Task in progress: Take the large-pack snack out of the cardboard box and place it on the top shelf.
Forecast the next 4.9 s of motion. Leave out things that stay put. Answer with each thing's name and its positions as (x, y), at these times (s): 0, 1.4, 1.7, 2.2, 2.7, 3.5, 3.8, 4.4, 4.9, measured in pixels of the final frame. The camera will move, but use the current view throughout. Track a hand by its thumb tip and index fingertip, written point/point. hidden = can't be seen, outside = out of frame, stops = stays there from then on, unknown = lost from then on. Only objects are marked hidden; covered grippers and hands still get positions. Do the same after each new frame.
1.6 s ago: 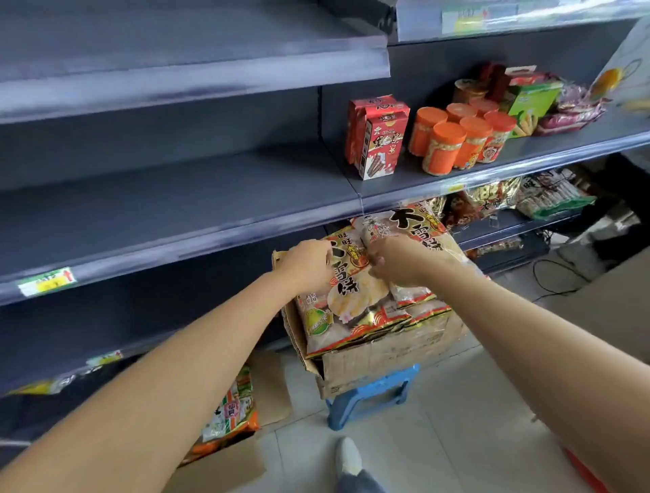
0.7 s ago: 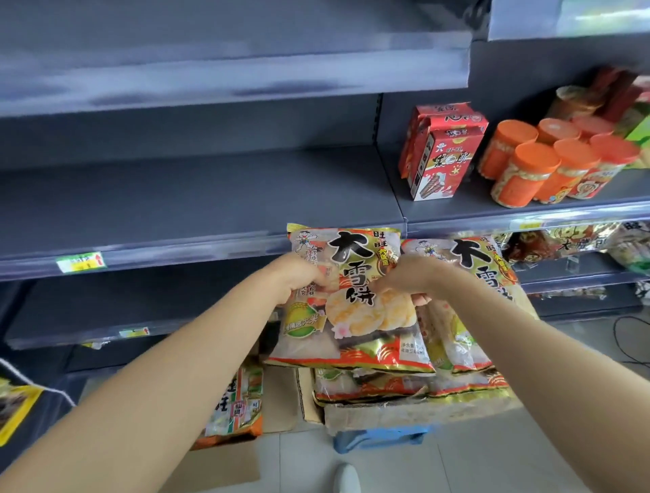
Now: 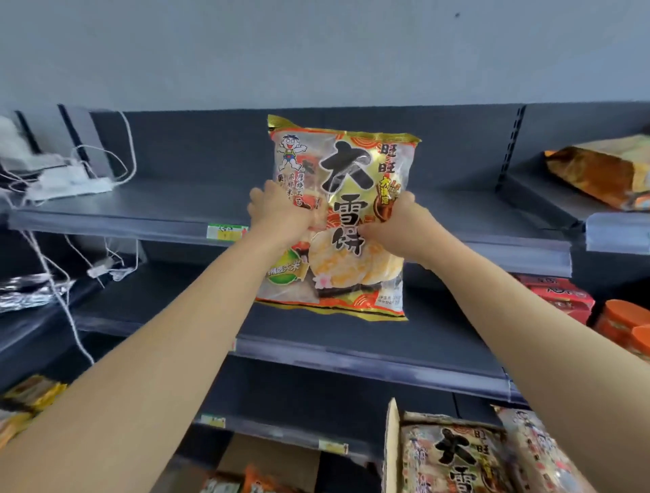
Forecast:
large rice cracker bag: (338, 219) (140, 136) (139, 143) (159, 143) (158, 143) hidden hidden hidden hidden
large rice cracker bag: (543, 452) (543, 452) (543, 452) (543, 452) (543, 452) (543, 452) (543, 452) outside outside
left hand: (315, 210)/(275, 185) (121, 149)/(108, 129) (124, 154)/(119, 142) (144, 158)/(142, 145) (146, 155)/(146, 145) (355, 284)/(369, 272) (437, 390)/(445, 380) outside/(548, 485) outside/(558, 488)
right hand: (358, 220)/(396, 197) (154, 149)/(176, 123) (150, 155)/(171, 133) (165, 161)/(189, 132) (177, 166)/(189, 148) (400, 296)/(411, 283) (513, 433)/(533, 424) outside outside

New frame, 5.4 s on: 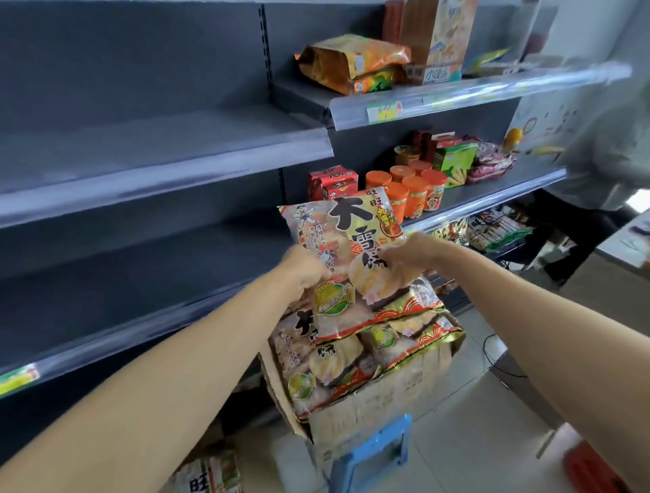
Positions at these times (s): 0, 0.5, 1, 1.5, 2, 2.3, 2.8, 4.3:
large rice cracker bag: (357, 260) (68, 149) outside outside outside outside outside outside
large rice cracker bag: (411, 333) (411, 333) hidden hidden hidden hidden hidden (391, 307)
left hand: (330, 271)/(317, 265) outside outside outside outside outside outside (380, 322)/(376, 324)
right hand: (378, 255)/(393, 260) (102, 145)/(140, 151) outside outside outside outside outside (400, 285)/(425, 299)

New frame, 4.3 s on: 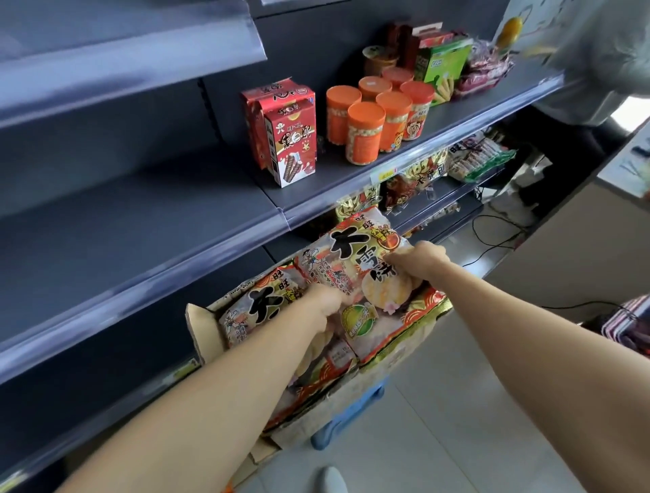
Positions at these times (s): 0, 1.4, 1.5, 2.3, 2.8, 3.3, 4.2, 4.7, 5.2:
large rice cracker bag: (368, 282) hidden outside outside outside outside stops
large rice cracker bag: (279, 325) (279, 325) (279, 325) (279, 325) (279, 325) (279, 325) (290, 337) (299, 332) (295, 309)

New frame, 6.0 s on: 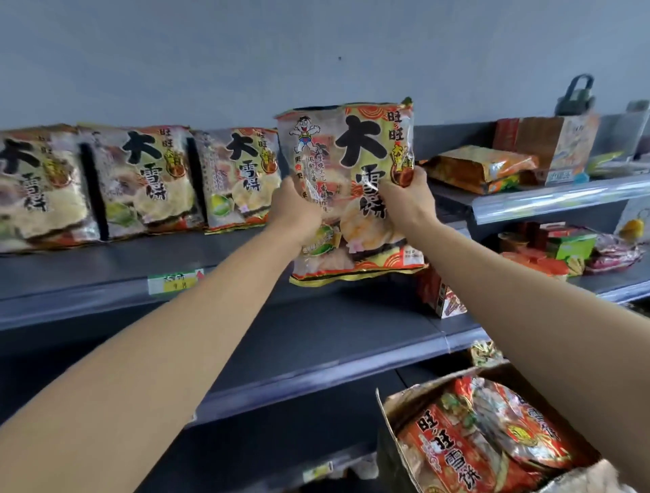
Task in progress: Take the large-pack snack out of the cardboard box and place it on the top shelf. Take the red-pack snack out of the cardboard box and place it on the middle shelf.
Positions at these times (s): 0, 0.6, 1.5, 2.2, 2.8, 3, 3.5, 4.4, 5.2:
large rice cracker bag: (352, 191) (339, 161) (331, 175) (327, 163) stops
red rice cracker bag: (516, 422) (516, 422) (516, 422) (516, 422) (516, 422) (516, 422) (516, 422) (516, 417) (324, 359)
left hand: (320, 211)/(296, 180) (314, 188)/(302, 161) (309, 195)/(293, 164) (299, 187)/(291, 172) (379, 217)/(379, 206) (437, 287)/(438, 278) (521, 386)/(513, 382) (507, 397)/(503, 395) (280, 358)/(283, 361)
right hand: (386, 181)/(396, 171) (356, 156)/(366, 147) (349, 169)/(359, 162) (351, 178)/(367, 157) (397, 206)/(399, 190) (463, 261)/(463, 248) (541, 376)/(543, 379) (522, 390)/(529, 416) (349, 355)/(358, 353)

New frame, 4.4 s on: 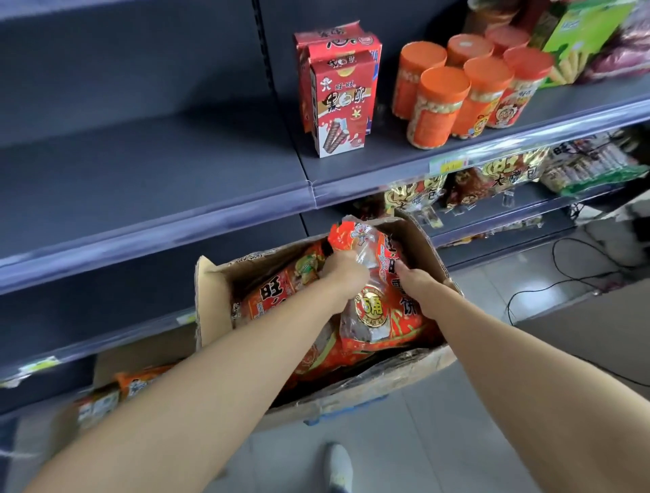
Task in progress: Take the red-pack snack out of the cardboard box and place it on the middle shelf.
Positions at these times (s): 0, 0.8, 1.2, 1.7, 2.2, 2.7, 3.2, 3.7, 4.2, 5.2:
red rice cracker bag: (376, 287) outside outside outside outside outside outside outside stops
red rice cracker bag: (284, 305) (284, 305) (284, 305) (284, 305) (284, 305) (284, 305) (284, 305) (284, 305) (284, 305) (279, 326)
left hand: (358, 272)/(360, 267) outside outside outside outside outside outside outside outside (271, 328)/(258, 321)
right hand: (394, 257)/(399, 281) outside/(44, 238) outside outside outside outside outside outside (12, 279)/(32, 248) (299, 308)/(336, 298)

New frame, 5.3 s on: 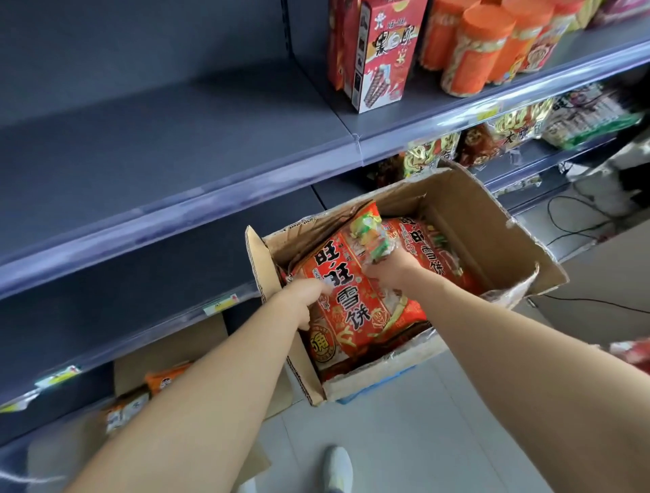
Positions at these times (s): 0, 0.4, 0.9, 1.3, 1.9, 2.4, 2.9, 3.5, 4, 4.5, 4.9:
red rice cracker bag: (350, 288) (387, 270) (313, 193) outside outside outside outside outside hidden hidden hidden
red rice cracker bag: (429, 254) (429, 254) (429, 254) (429, 254) (429, 254) (429, 254) (429, 254) (429, 254) (429, 254) (407, 258) (409, 257)
left hand: (333, 293)/(311, 291) (367, 274)/(356, 273) (287, 208)/(249, 184) outside outside outside outside outside (282, 286)/(289, 261) (405, 268)/(387, 265) (406, 249)/(370, 252)
right hand: (363, 266)/(382, 265) (411, 242)/(422, 247) (368, 157)/(383, 162) outside outside outside outside outside (357, 270)/(364, 241) (437, 253)/(439, 252) (445, 260)/(444, 263)

